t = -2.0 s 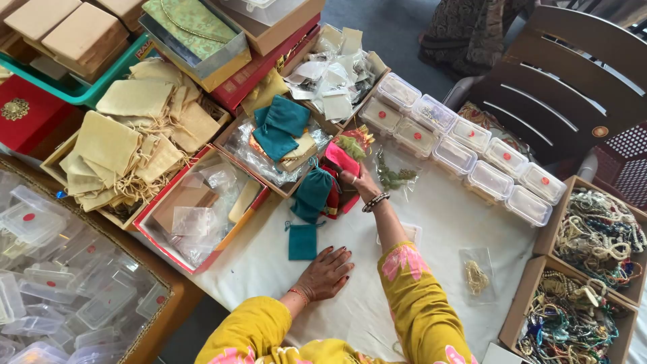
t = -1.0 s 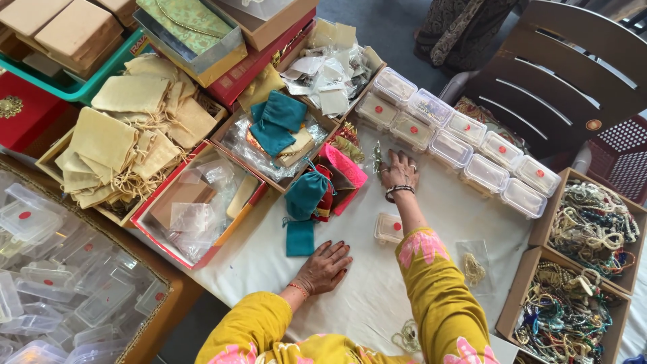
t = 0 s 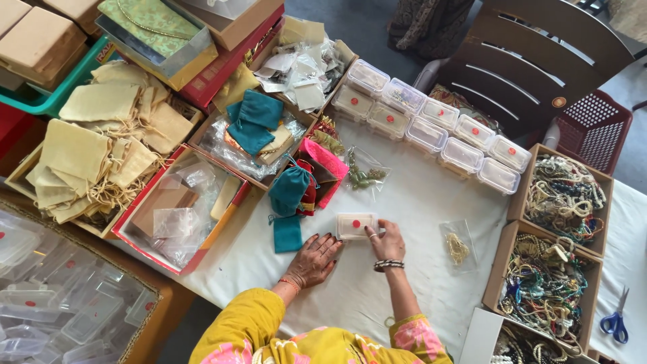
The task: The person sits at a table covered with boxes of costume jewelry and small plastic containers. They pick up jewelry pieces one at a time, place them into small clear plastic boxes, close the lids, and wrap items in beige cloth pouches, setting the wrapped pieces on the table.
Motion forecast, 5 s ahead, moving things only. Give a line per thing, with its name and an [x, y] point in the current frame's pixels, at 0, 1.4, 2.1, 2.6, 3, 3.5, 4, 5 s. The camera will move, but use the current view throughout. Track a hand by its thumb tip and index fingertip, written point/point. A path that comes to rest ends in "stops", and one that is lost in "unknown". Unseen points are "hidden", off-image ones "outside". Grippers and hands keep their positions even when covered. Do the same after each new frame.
small clear box with red sticker: [355, 225] [357, 97] stops
small clear zip bag: [173, 222] [173, 222] [173, 222] [173, 222] [173, 222] [173, 214] [178, 208] [277, 245]
left hand: [332, 262]/[340, 241] [336, 261]/[340, 245] [332, 264]/[337, 249] [328, 270]/[334, 256] [300, 306]/[310, 288] [188, 233]/[183, 215] [174, 218]/[171, 206] [277, 248]/[282, 236]
right hand: [368, 227]/[380, 221] [373, 114]/[375, 109] [375, 272]/[378, 255] [368, 280]/[371, 260] [364, 281]/[370, 260] stops

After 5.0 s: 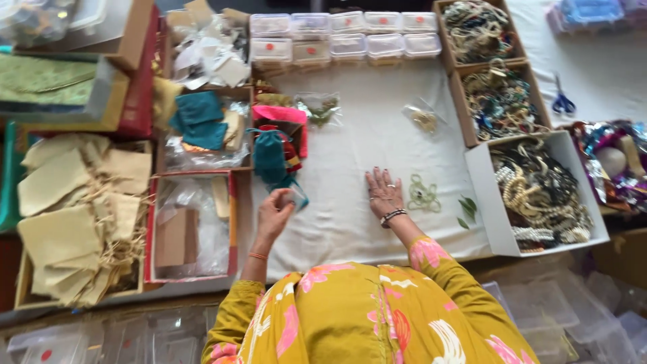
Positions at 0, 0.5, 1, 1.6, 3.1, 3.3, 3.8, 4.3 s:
thin pale green bead necklace: [423, 194] [423, 194] [418, 193] [425, 198] [409, 193] [412, 193] [403, 194] [397, 198]
small clear zip bag: [292, 197] [366, 191] [398, 185] [451, 184] stops
left hand: [293, 203]/[290, 192] [357, 200]/[359, 191] [368, 202]/[367, 182] [412, 193]/[411, 177] [368, 173]/[377, 174] [375, 177]/[382, 178] [407, 194]/[406, 195] [403, 181]/[413, 196]
right hand: [371, 189]/[368, 172] [417, 196]/[424, 182] [425, 199]/[426, 193] [427, 185]/[424, 184] [422, 201]/[424, 198] [422, 196]/[421, 193] [412, 197]/[409, 195] [416, 190]/[408, 185]

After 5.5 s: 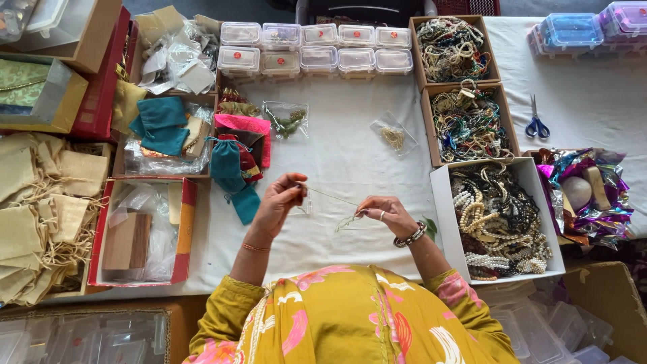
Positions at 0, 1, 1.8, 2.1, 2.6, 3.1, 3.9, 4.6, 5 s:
thin pale green bead necklace: [339, 207] [348, 216] [347, 206] [351, 205] [342, 196] [328, 205] [321, 197] [347, 212] [341, 214]
left hand: [299, 189]/[305, 180] [349, 204]/[357, 217] [344, 202]/[352, 200] [343, 210]/[348, 203] [287, 183]/[295, 192] [310, 178]/[321, 167] [294, 180]/[307, 172] [347, 216]/[352, 219] [338, 207]/[338, 215]
right hand: [367, 213]/[360, 213] [363, 210]/[354, 204] [355, 212]/[349, 201] [367, 201]/[361, 199] [390, 188]/[389, 191] [349, 235]/[350, 229] [348, 218]/[343, 216] [354, 204]/[350, 201] [345, 210]/[337, 208]

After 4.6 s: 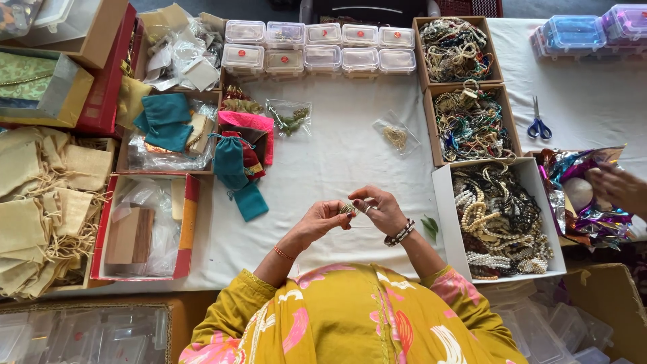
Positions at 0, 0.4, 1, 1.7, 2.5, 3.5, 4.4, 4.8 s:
thin pale green bead necklace: [348, 209] [342, 211] [332, 211] [339, 211] [346, 213] stops
small clear zip bag: hidden hidden hidden hidden hidden [150, 175] [287, 196] [289, 194]
left hand: [348, 213]/[353, 216] [339, 204]/[339, 212] [331, 210]/[335, 214] [328, 212]/[329, 218] [235, 199]/[230, 192] [147, 181]/[146, 178] [278, 191]/[278, 186] [295, 203]/[293, 206]
right hand: [355, 202]/[351, 198] [346, 207]/[338, 205] [339, 209]/[331, 202] [348, 206]/[343, 201] [353, 211]/[348, 210] stops

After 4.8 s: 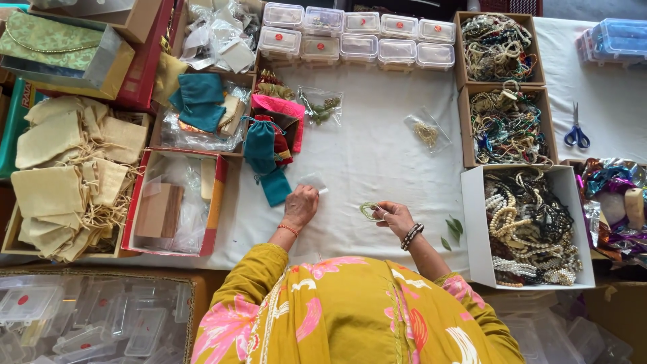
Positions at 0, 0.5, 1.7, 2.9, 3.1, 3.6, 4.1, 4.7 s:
thin pale green bead necklace: [369, 210] [366, 203] [366, 201] [360, 197] [365, 195] [372, 193] [360, 200] [369, 197]
small clear zip bag: [312, 185] [358, 196] [361, 197] [360, 196] [364, 195] [370, 194] [358, 197] [368, 197]
left hand: [317, 195]/[315, 197] [359, 198]/[356, 200] [355, 198]/[361, 195] [357, 198]/[359, 193] [358, 200]/[361, 195] [362, 201]/[364, 199] [357, 196]/[358, 188] [362, 206]/[366, 200]
right hand: [378, 208]/[373, 207] [371, 202]/[368, 199] [369, 200]/[366, 200] [361, 195]/[358, 198] [365, 197]/[367, 197] [371, 194]/[376, 188] [359, 200]/[359, 196] [368, 199]/[372, 186]

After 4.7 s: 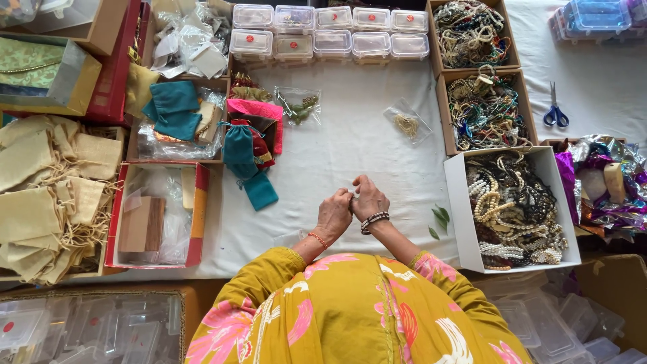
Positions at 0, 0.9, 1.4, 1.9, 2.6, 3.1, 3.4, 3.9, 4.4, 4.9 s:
left hand: [348, 204]/[351, 198] [345, 203]/[349, 196] [340, 198]/[342, 190] [345, 203]/[350, 195] [342, 197]/[344, 187] [348, 204]/[352, 197] [342, 199]/[346, 189] [343, 199]/[347, 189] [344, 200]/[350, 189] [349, 201]/[355, 196]
right hand: [353, 197]/[357, 184] [350, 199]/[353, 195] [344, 200]/[344, 195] [348, 198]/[358, 192] [348, 197]/[348, 190] [351, 198]/[358, 188] [348, 198]/[356, 194] [347, 199]/[347, 196] [349, 193]/[354, 189] [351, 197]/[356, 189]

